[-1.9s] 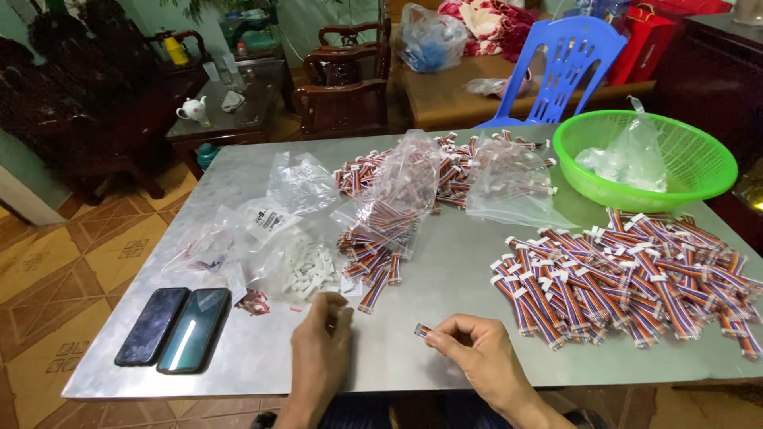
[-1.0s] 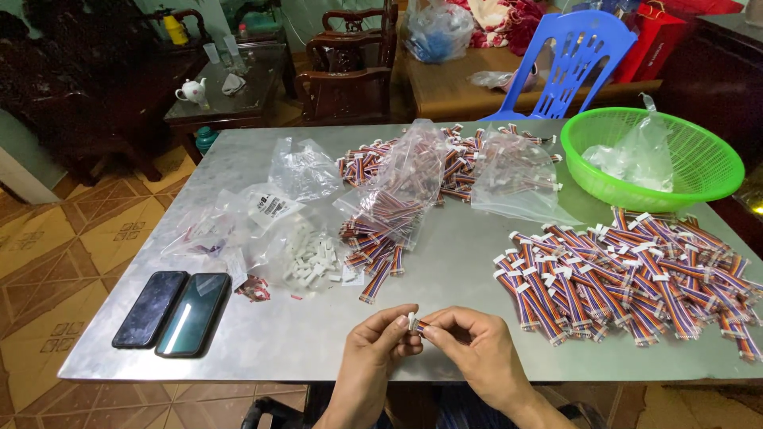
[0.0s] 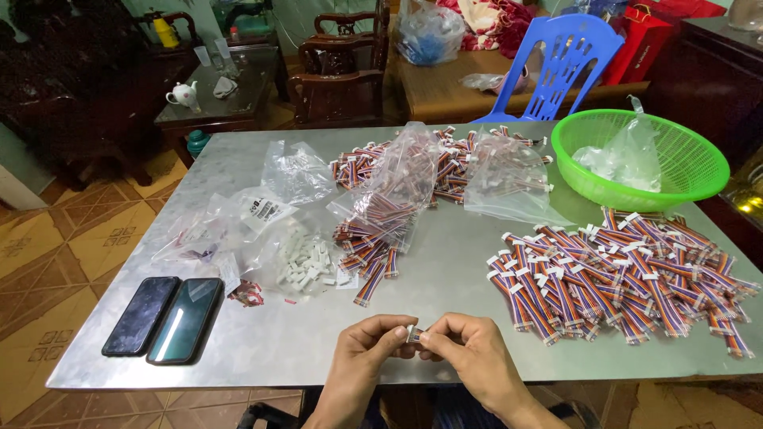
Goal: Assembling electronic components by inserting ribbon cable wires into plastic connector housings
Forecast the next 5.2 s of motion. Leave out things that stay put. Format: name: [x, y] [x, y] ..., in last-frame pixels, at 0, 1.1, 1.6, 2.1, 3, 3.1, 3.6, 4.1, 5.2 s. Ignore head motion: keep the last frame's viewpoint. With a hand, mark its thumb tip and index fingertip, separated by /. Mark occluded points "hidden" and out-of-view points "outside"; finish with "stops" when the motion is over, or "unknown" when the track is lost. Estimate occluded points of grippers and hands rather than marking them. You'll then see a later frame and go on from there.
striped ribbon cable: [423, 337] [432, 341] [424, 340] [420, 337] [421, 341] [422, 339] [496, 295] [498, 302] [498, 302]
white plastic connector housing: [410, 334] [410, 335] [408, 335] [409, 332] [407, 339] [407, 337] [480, 284] stops
striped ribbon cable: [370, 284] [370, 284] [370, 284] [370, 284] [370, 284] [370, 284] [375, 279] [374, 290] [428, 326]
left hand: [407, 331]/[416, 323] [404, 337]/[416, 328] [405, 334]/[414, 327] [405, 330]/[414, 333] [403, 331]/[402, 348] [404, 329]/[405, 344] [369, 304]/[368, 312] [362, 303]/[353, 279] [422, 352]/[402, 314]
right hand: [421, 335]/[424, 352] [416, 345]/[421, 353] [415, 340]/[414, 348] [416, 340]/[419, 352] [405, 348]/[408, 353] [408, 346]/[411, 357] [477, 303]/[485, 287] [446, 316]/[450, 325] [421, 321]/[420, 323]

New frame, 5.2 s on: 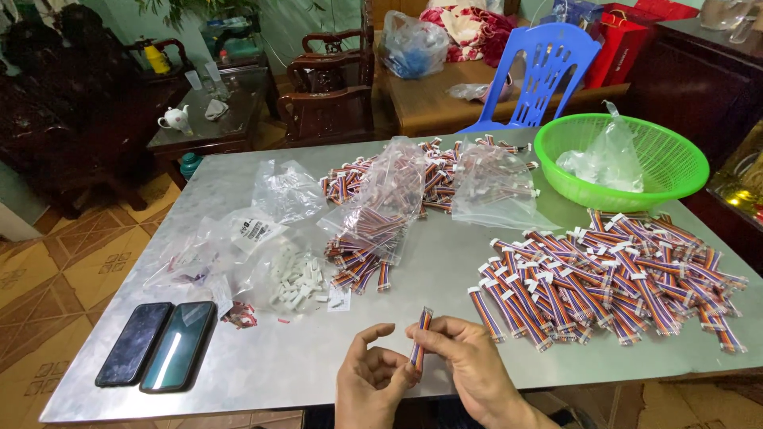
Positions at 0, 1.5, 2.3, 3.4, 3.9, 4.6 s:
striped ribbon cable: [420, 340] [420, 378] [430, 377] [419, 336] stops
left hand: [416, 367]/[395, 329] [415, 342]/[410, 348] [418, 344]/[417, 348] [355, 315]/[353, 313] [395, 333]/[393, 324] [397, 333]/[408, 323]
right hand: [413, 335]/[413, 337] [407, 361]/[409, 370] [412, 360]/[423, 374] [416, 337]/[414, 347] [417, 341]/[415, 346] [418, 345]/[415, 350]

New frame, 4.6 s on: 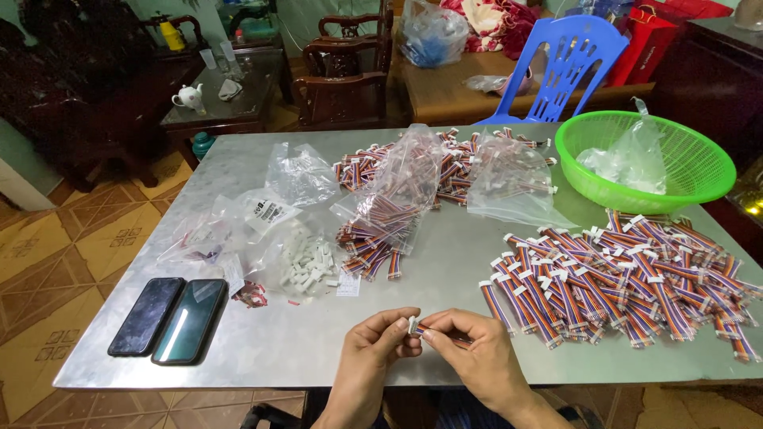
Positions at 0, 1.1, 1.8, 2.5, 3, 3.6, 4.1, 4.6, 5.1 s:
striped ribbon cable: [429, 330] [431, 334] [433, 337] [434, 339] [438, 344] [423, 343] [421, 349] [420, 344] [486, 306]
white plastic connector housing: [412, 324] [414, 330] [417, 334] [414, 335] [411, 334] [411, 340] [412, 345] [441, 321] [465, 302]
left hand: [407, 321]/[418, 312] [410, 326]/[421, 320] [414, 340]/[423, 325] [408, 340]/[422, 327] [407, 337]/[419, 327] [411, 330]/[413, 346] [412, 334]/[414, 350] [413, 324]/[415, 343] [383, 285]/[387, 288]
right hand: [427, 334]/[424, 339] [427, 337]/[429, 349] [428, 339]/[435, 353] [424, 340]/[426, 351] [420, 341]/[422, 345] [416, 341]/[421, 356] [417, 342]/[420, 355] [414, 340]/[419, 351] [472, 309]/[478, 315]

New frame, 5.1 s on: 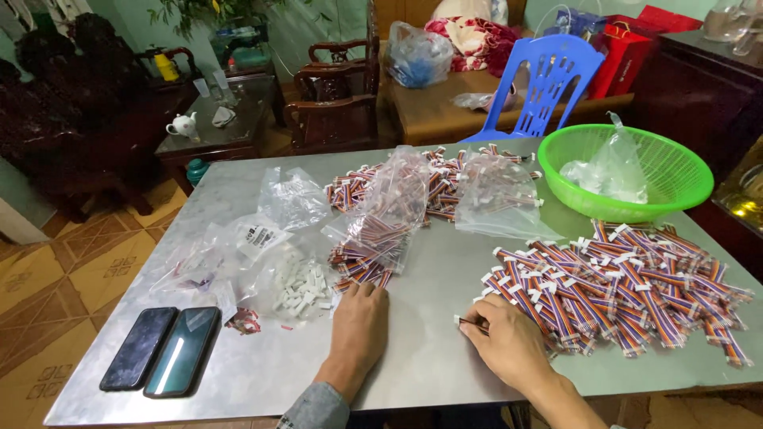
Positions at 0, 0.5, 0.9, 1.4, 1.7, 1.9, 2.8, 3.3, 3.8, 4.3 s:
striped ribbon cable: [383, 280] [382, 307] [415, 329] [420, 357] [413, 374] [412, 385] [430, 343] [422, 341] [420, 342] [420, 349]
left hand: [376, 305]/[379, 308] [382, 329]/[373, 310] [413, 353]/[395, 333] [418, 382]/[405, 346] [404, 355]/[402, 349] [409, 356]/[406, 365] [338, 317]/[339, 309] [338, 312]/[341, 307] [402, 345]/[403, 341] [396, 340]/[406, 332]
right hand: [465, 326]/[471, 331] [463, 322]/[475, 312] [404, 354]/[404, 359] [410, 351]/[422, 362] [401, 365]/[417, 381] [399, 374]/[408, 385] [426, 342]/[422, 352] [421, 343]/[421, 354] [418, 346]/[414, 352] [414, 353]/[414, 360]

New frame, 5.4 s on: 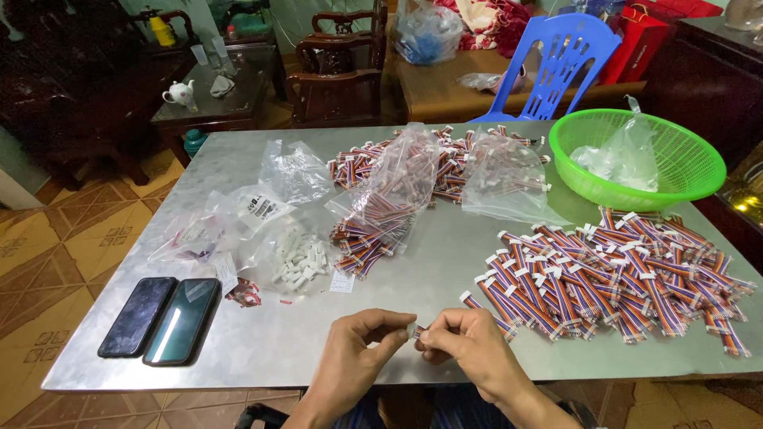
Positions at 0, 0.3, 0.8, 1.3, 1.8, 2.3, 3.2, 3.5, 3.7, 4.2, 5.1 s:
striped ribbon cable: [423, 336] [424, 335] [423, 334] [428, 336] [422, 333] [413, 338] [412, 339] [411, 344] [411, 343] [451, 316] [484, 299]
white plastic connector housing: [411, 330] [409, 331] [408, 330] [410, 330] [408, 330] [403, 335] [406, 341] [406, 343] [413, 332] [429, 309] [462, 292]
left hand: [407, 333]/[416, 320] [403, 332]/[413, 322] [405, 332]/[413, 327] [404, 330]/[414, 322] [402, 327]/[413, 323] [404, 325]/[407, 339] [408, 328]/[409, 343] [406, 327]/[404, 345] [409, 327]/[408, 344] [398, 312]/[397, 301] [362, 278]/[371, 272]
right hand: [419, 335]/[422, 347] [418, 336]/[420, 350] [415, 338]/[421, 347] [414, 338]/[423, 348] [413, 335]/[416, 343] [410, 338]/[409, 350] [412, 339]/[414, 351] [413, 339]/[412, 348] [413, 336]/[415, 347] [431, 320]/[430, 325] [465, 303]/[474, 303]

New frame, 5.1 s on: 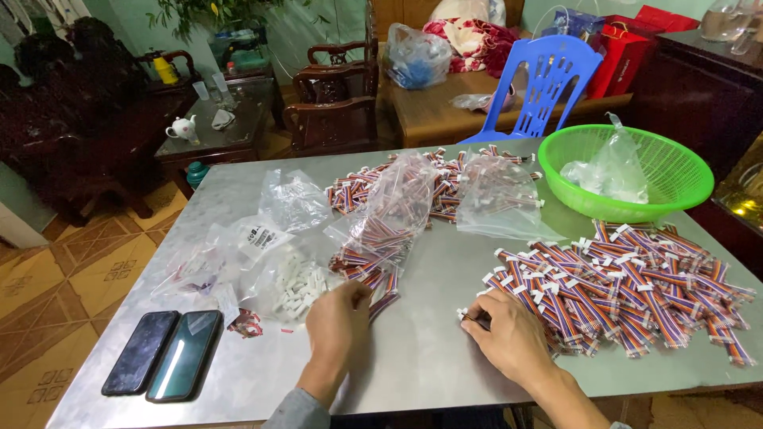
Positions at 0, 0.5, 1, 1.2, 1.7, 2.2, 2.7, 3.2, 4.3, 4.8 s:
striped ribbon cable: [373, 290] [402, 309] [425, 331] [428, 349] [420, 384] [410, 350] [426, 338] [424, 340] [423, 348] [425, 349]
left hand: [361, 303]/[370, 297] [401, 335]/[382, 311] [421, 362]/[399, 333] [427, 372]/[406, 343] [414, 352]/[412, 356] [403, 338]/[402, 353] [322, 299]/[323, 302] [382, 343]/[395, 337] [399, 337]/[407, 332] [402, 340]/[411, 338]
right hand: [465, 324]/[474, 323] [426, 335]/[429, 320] [416, 347]/[414, 353] [419, 341]/[420, 344] [406, 367]/[416, 378] [410, 353]/[409, 360] [426, 340]/[423, 348] [422, 343]/[420, 348] [421, 351]/[418, 359] [422, 351]/[420, 361]

